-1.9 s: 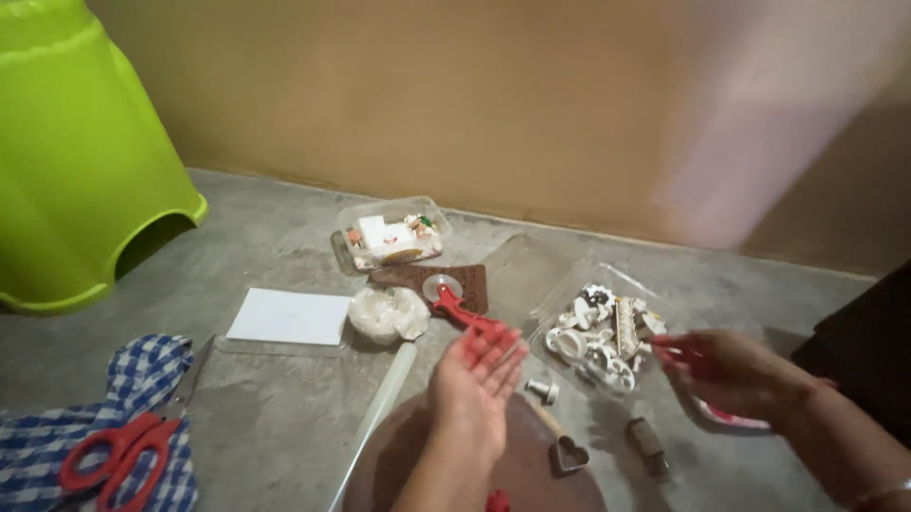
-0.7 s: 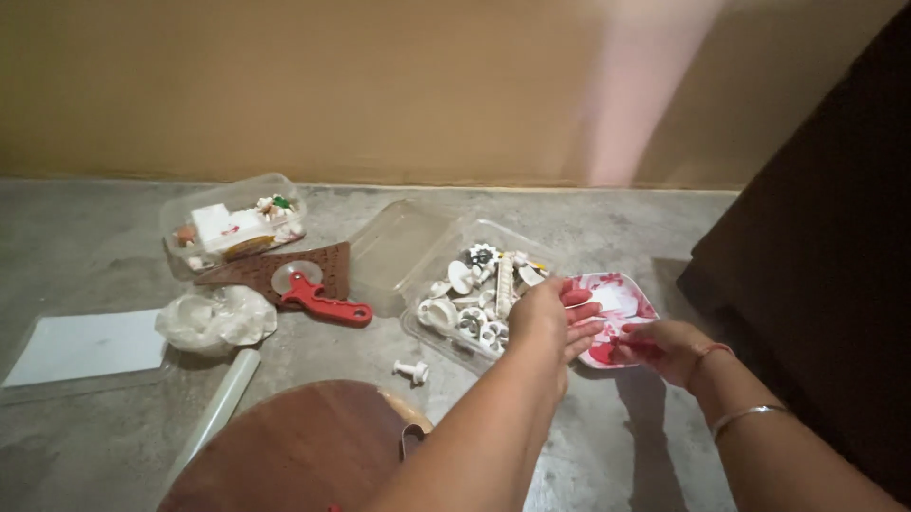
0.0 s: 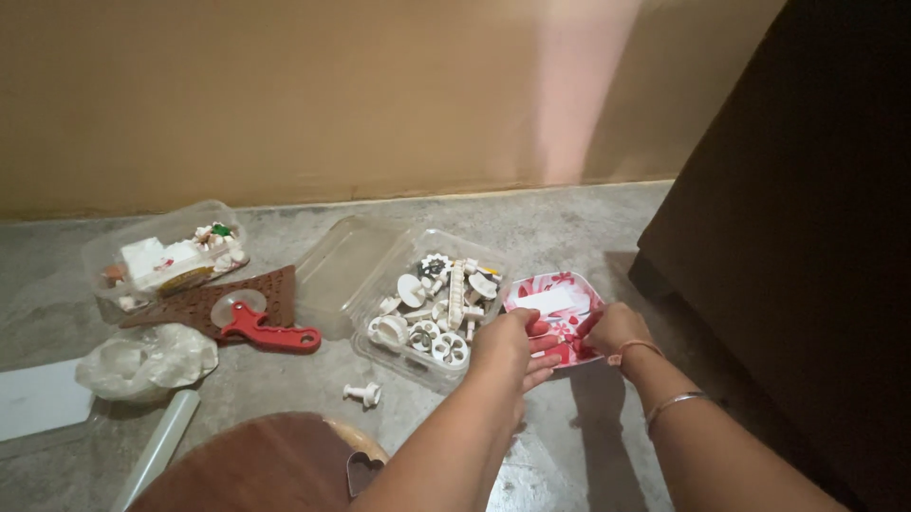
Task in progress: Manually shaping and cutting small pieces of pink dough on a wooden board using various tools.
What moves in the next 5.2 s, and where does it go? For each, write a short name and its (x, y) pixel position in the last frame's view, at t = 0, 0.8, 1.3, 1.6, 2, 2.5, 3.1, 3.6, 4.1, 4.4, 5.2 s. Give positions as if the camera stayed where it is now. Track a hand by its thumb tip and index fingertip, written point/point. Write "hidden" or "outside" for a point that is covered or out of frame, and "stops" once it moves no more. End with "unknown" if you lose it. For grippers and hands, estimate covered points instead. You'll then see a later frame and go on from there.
left hand: (530, 313)/(545, 325) (495, 311)/(515, 323) (298, 352)/(302, 334) (191, 429)/(212, 408) (201, 505)/(222, 486) outside outside outside outside outside outside
right hand: (586, 340)/(580, 331) (577, 323)/(572, 316) (411, 337)/(426, 302) (273, 479)/(269, 445) outside outside outside/(322, 507) outside outside/(302, 506) outside (335, 499)/(319, 494)

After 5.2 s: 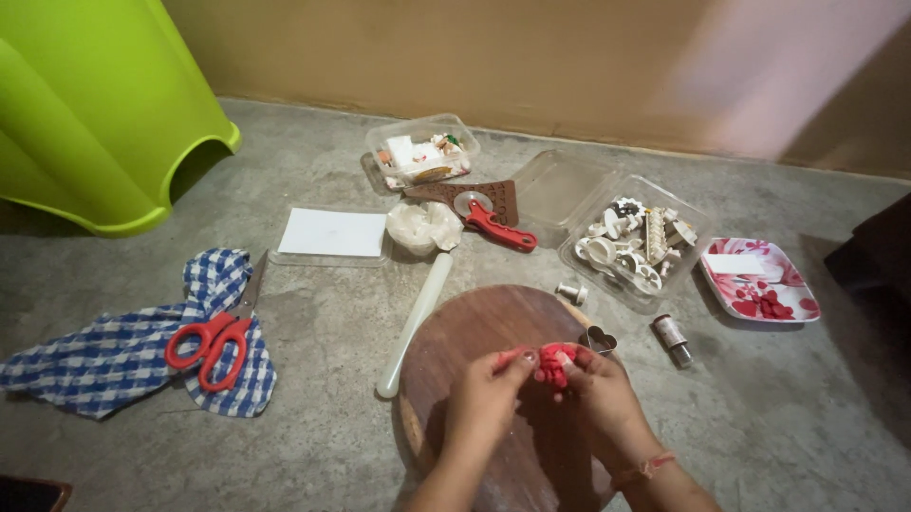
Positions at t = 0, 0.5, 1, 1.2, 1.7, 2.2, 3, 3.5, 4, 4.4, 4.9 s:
lump of red-pink dough: (554, 364) (539, 374) (513, 353) (515, 360) (523, 369) (545, 355) (514, 361) (520, 370) (501, 355) (549, 352) (539, 346)
left hand: (530, 359)/(527, 357) (537, 371)/(546, 371) (501, 346)/(509, 347) (505, 351)/(516, 359) (513, 358)/(499, 319) (550, 380)/(540, 344) (507, 347)/(513, 352) (510, 366)/(512, 364) (489, 342)/(492, 343) (537, 353)/(545, 365) (530, 350)/(527, 337)
right hand: (561, 361)/(547, 354) (545, 364)/(551, 334) (539, 352)/(508, 359) (535, 355)/(508, 365) (533, 359)/(515, 342) (555, 346)/(539, 345) (531, 355)/(516, 336) (521, 375)/(520, 354) (518, 362)/(506, 339) (549, 353)/(536, 335) (557, 339)/(518, 326)

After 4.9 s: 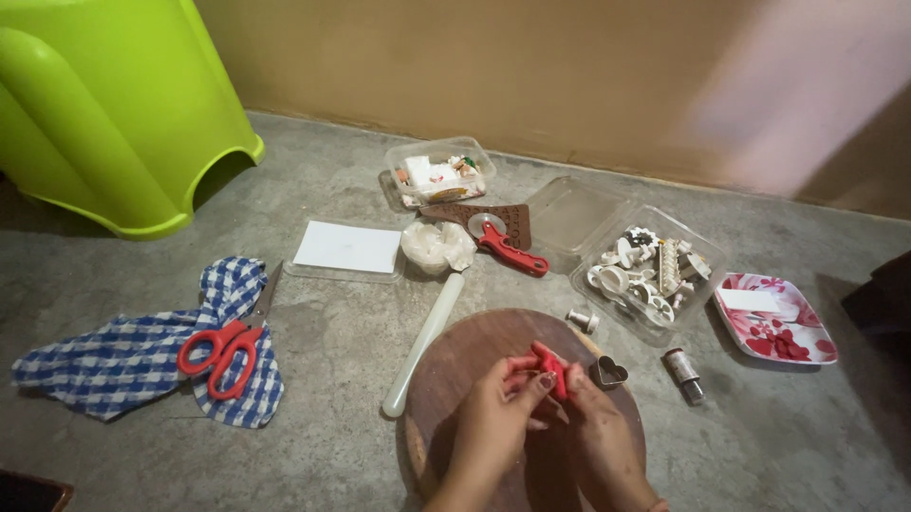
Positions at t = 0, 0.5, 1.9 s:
lump of red-pink dough: (552, 374) (532, 381) (531, 382)
left hand: (545, 378)/(542, 364) (527, 366)/(539, 371) (523, 377)/(507, 349)
right hand: (573, 368)/(533, 353) (564, 370)/(525, 346) (537, 389)/(530, 368)

